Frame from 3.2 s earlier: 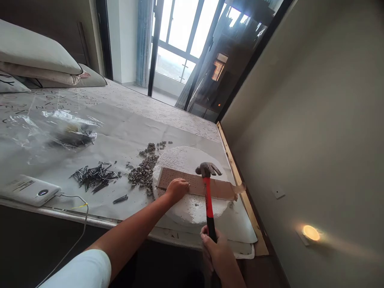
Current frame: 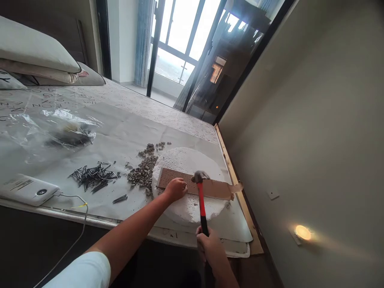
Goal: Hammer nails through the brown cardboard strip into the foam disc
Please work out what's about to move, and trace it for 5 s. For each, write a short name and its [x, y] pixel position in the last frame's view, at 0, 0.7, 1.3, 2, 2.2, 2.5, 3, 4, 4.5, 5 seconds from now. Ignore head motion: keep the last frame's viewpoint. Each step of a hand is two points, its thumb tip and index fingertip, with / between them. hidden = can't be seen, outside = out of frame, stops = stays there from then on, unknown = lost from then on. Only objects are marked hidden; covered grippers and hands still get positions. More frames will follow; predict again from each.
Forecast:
red and black claw hammer: [203, 216] [204, 213] [202, 215] [209, 217] [211, 216] [216, 215] [220, 214] [215, 212] [216, 212] [208, 214]
small dark nail: hidden hidden hidden [124, 200] [126, 198] [133, 187] [197, 178] [193, 180] [192, 183] [192, 183]
left hand: [186, 186]/[186, 189] [152, 171]/[156, 169] [113, 200]/[115, 200] [122, 201]/[121, 201] [123, 200]/[125, 199] [132, 190]/[134, 190] [198, 178]/[193, 185] [193, 181]/[190, 187] stops
right hand: [196, 234]/[197, 235] [198, 233]/[197, 230] [198, 237]/[198, 233] [204, 236]/[204, 232] [205, 236]/[206, 232] [211, 233]/[211, 230] [216, 232]/[215, 230] [212, 232]/[211, 230] [210, 229]/[210, 229] [204, 232]/[204, 231]

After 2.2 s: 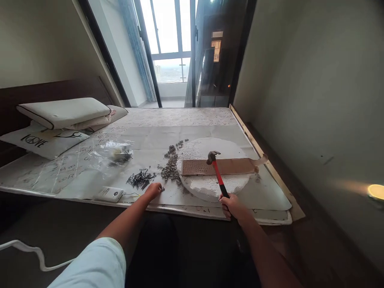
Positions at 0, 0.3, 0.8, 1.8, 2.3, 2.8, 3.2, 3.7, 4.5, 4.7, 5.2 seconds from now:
small dark nail: [163, 189] [163, 179] [208, 160] [208, 163] [208, 166] stops
left hand: [161, 190]/[162, 189] [163, 181]/[165, 181] [208, 160]/[207, 166] [208, 164]/[208, 169] [208, 165]/[207, 171] stops
right hand: [219, 200]/[221, 199] [223, 198]/[224, 196] [226, 196]/[227, 195] [224, 197]/[225, 196] [222, 195]/[223, 196] [218, 198]/[219, 198] [218, 199]/[219, 199] [216, 199]/[218, 200] [218, 202]/[219, 202] stops

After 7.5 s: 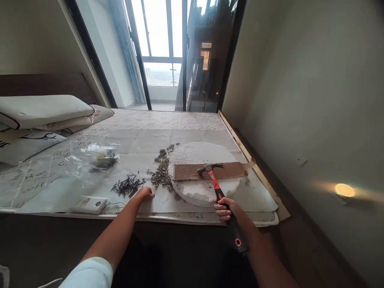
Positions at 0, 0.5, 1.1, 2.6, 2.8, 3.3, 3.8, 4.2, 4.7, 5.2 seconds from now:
red and black claw hammer: [221, 198] [223, 185] [226, 188] [220, 188] [224, 186] [220, 180] [215, 187] [218, 186] [222, 180] [217, 187]
small dark nail: [152, 195] [186, 167] [200, 167] [200, 170] stops
left hand: [151, 197]/[151, 197] [187, 168]/[186, 169] [202, 168]/[202, 168] [202, 171]/[203, 172] [203, 172]/[203, 173] [202, 173]/[203, 175] [201, 175]/[203, 177] [201, 176]/[203, 178] [201, 175]/[203, 177] [197, 172]/[200, 172]

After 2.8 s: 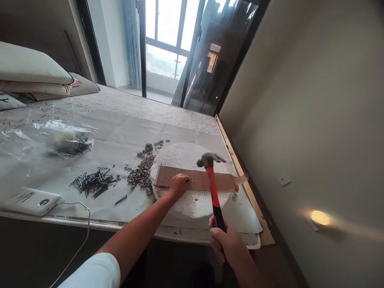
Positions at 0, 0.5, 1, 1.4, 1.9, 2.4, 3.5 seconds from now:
red and black claw hammer: [217, 208] [214, 201] [207, 209] [210, 208] [217, 202] [209, 209] [213, 209]
left hand: [191, 181]/[191, 183] [191, 183]/[191, 186] [189, 185]/[190, 188] [188, 186]/[190, 188] [189, 185]/[190, 188] [185, 181]/[189, 181] [181, 176]/[185, 176]
right hand: [208, 229]/[207, 227] [211, 223]/[212, 221] [207, 229]/[212, 227] [207, 228]/[211, 227] [208, 227]/[211, 225] [207, 230]/[210, 229] [206, 233]/[207, 231]

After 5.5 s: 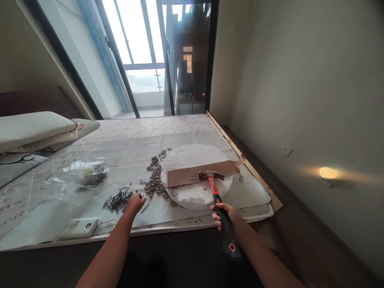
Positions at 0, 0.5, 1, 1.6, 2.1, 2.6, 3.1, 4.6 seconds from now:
red and black claw hammer: [218, 202] [221, 205] [222, 198] [224, 196] [222, 195] [224, 195] hidden [222, 192]
small dark nail: [144, 198] [176, 179] [186, 177] [185, 178] [186, 173] [197, 173] [198, 174] [199, 177]
left hand: [144, 199]/[143, 201] [177, 177]/[177, 178] [186, 174]/[188, 178] [181, 174]/[184, 176] [188, 173]/[189, 175] [199, 173]/[200, 175] [199, 173]/[200, 175] [199, 179]/[200, 181]
right hand: [216, 205]/[213, 209] [223, 204]/[218, 211] [231, 220]/[233, 226] [240, 220]/[242, 235] [221, 219]/[227, 225] [222, 216]/[229, 223] unknown

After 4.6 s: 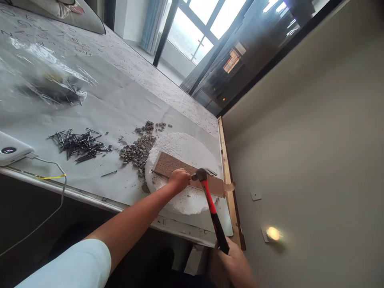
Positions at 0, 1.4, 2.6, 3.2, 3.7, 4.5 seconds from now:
red and black claw hammer: [214, 214] [212, 223] [219, 224] [219, 214] [234, 210] [228, 210]
small dark nail: [109, 174] [116, 168] [195, 172] [193, 175] [195, 176] [194, 172]
left hand: [190, 180]/[189, 183] [120, 166]/[117, 167] [201, 174]/[199, 177] [197, 176]/[196, 177] [195, 177]/[194, 179] [193, 173]/[197, 171]
right hand: [218, 246]/[219, 250] [199, 249]/[199, 245] [210, 250]/[209, 248] [213, 248]/[212, 247] [228, 243]/[226, 243] [222, 242]/[219, 242]

